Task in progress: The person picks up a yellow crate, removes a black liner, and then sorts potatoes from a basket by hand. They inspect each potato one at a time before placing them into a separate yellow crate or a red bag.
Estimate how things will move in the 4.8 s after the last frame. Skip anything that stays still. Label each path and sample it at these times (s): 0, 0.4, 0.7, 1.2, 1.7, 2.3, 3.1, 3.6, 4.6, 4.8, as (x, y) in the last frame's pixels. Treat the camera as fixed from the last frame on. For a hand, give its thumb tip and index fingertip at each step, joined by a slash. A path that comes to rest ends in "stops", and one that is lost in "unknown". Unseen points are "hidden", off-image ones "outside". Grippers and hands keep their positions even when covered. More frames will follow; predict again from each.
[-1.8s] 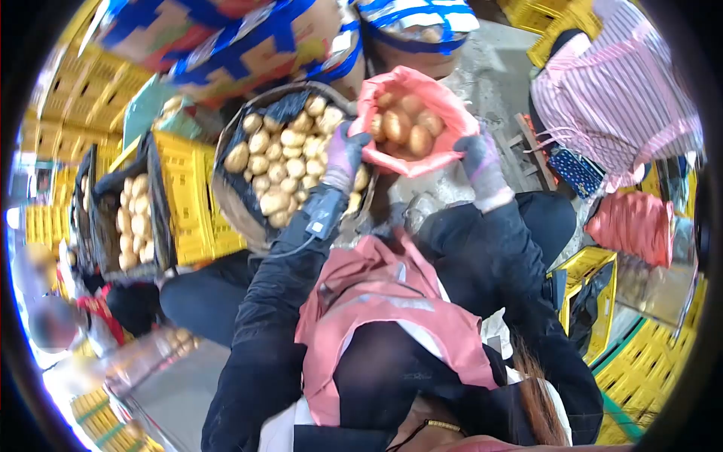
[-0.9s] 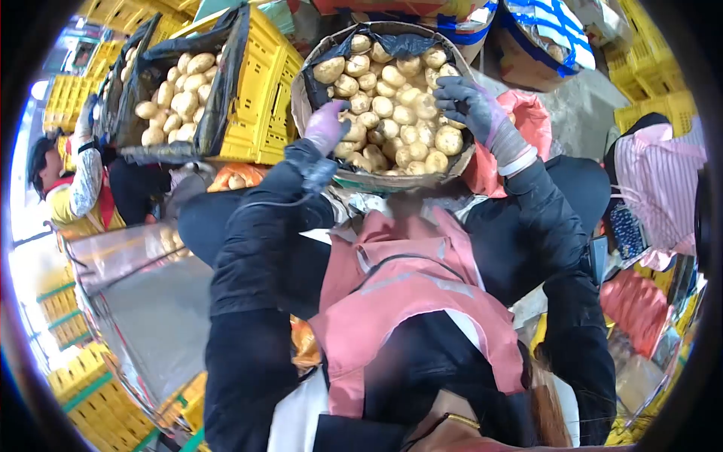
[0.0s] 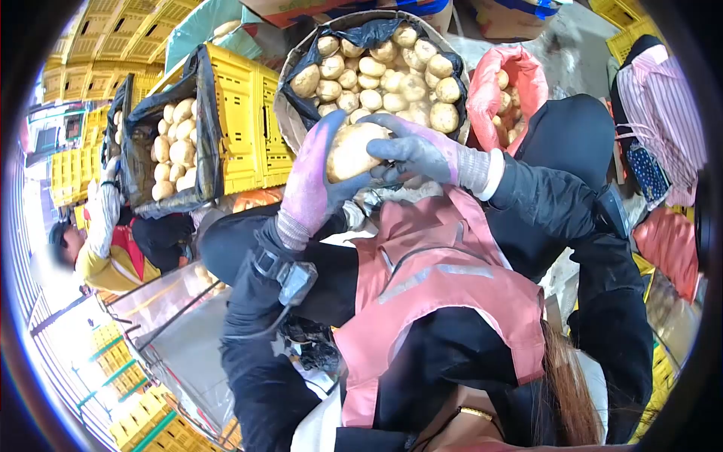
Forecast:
large oval potato: (356, 151) (364, 135) (367, 123) (307, 112) hidden hidden hidden hidden hidden hidden
small oval potato: hidden hidden hidden hidden hidden hidden (442, 95) (431, 150) (432, 161) (426, 153)
left hand: (364, 172)/(344, 116) (333, 134)/(339, 112) (370, 150)/(344, 105) (283, 125)/(299, 105) (76, 298)/(71, 300) (430, 139)/(414, 122) (410, 140)/(400, 130) (373, 143)/(366, 115) (389, 143)/(366, 119) (389, 139)/(362, 102)
right hand: (371, 149)/(359, 135) (383, 152)/(368, 110) (386, 125)/(379, 104) (388, 133)/(376, 120) (402, 127)/(389, 119) (429, 73)/(418, 68) (428, 68)/(420, 80) (406, 135)/(387, 115) (412, 124)/(395, 117) (408, 124)/(395, 117)

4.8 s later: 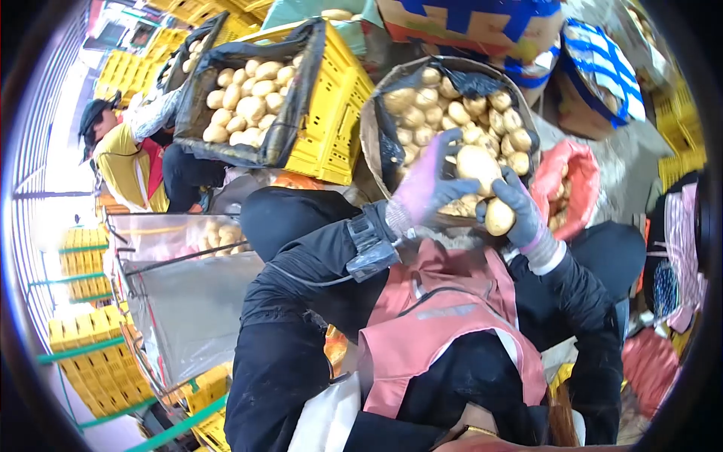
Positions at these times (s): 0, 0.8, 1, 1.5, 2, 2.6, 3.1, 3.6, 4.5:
small oval potato: (499, 215) (383, 176) (97, 273) hidden hidden hidden hidden hidden hidden
pale oval potato: hidden hidden hidden hidden hidden hidden (444, 149) (461, 191) (482, 205)
pale rounded potato: hidden hidden hidden hidden hidden hidden (437, 181) (448, 231) (456, 172)
left hand: (478, 191)/(465, 148) (381, 203)/(374, 167) (135, 263)/(110, 258) (470, 195)/(458, 181) (464, 162)/(459, 153) (466, 213)/(453, 192) (439, 140)/(454, 156) (442, 175)/(465, 194) (436, 171)/(445, 157)
right hand: (498, 185)/(484, 173) (485, 185)/(449, 187) (508, 175)/(484, 165) (528, 148)/(510, 139) (503, 155)/(497, 148) (502, 172)/(501, 164) (495, 187)/(490, 176) (465, 199)/(455, 171) (475, 181)/(469, 162)

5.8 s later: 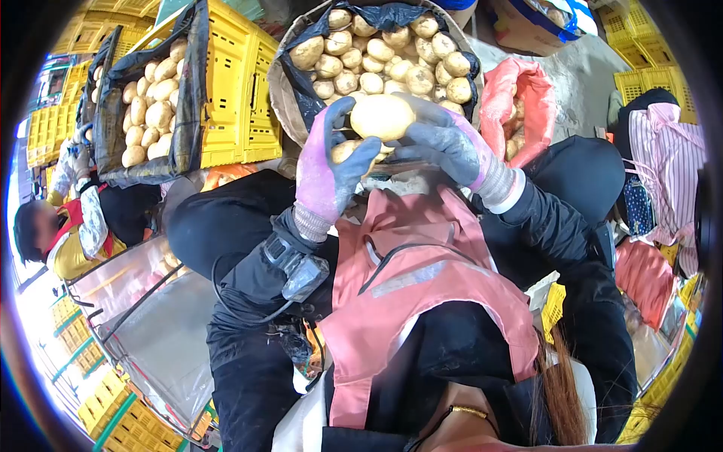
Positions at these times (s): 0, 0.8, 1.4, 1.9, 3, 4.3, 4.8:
pale oval potato: (382, 116) (80, 279) (94, 361) hidden hidden hidden hidden
large pale potato: hidden hidden hidden hidden hidden (383, 127) (373, 110)
left hand: (380, 144)/(353, 104) (70, 291)/(68, 268) (93, 351)/(88, 364) (29, 213)/(26, 193) (232, 73)/(252, 51) (383, 152)/(377, 97) (372, 131)/(360, 88)
right hand: (416, 130)/(394, 105) (413, 112)/(405, 104) (425, 111)/(419, 102) (404, 119)/(398, 110) (395, 134)/(387, 122) (414, 114)/(384, 128) (402, 125)/(396, 87)

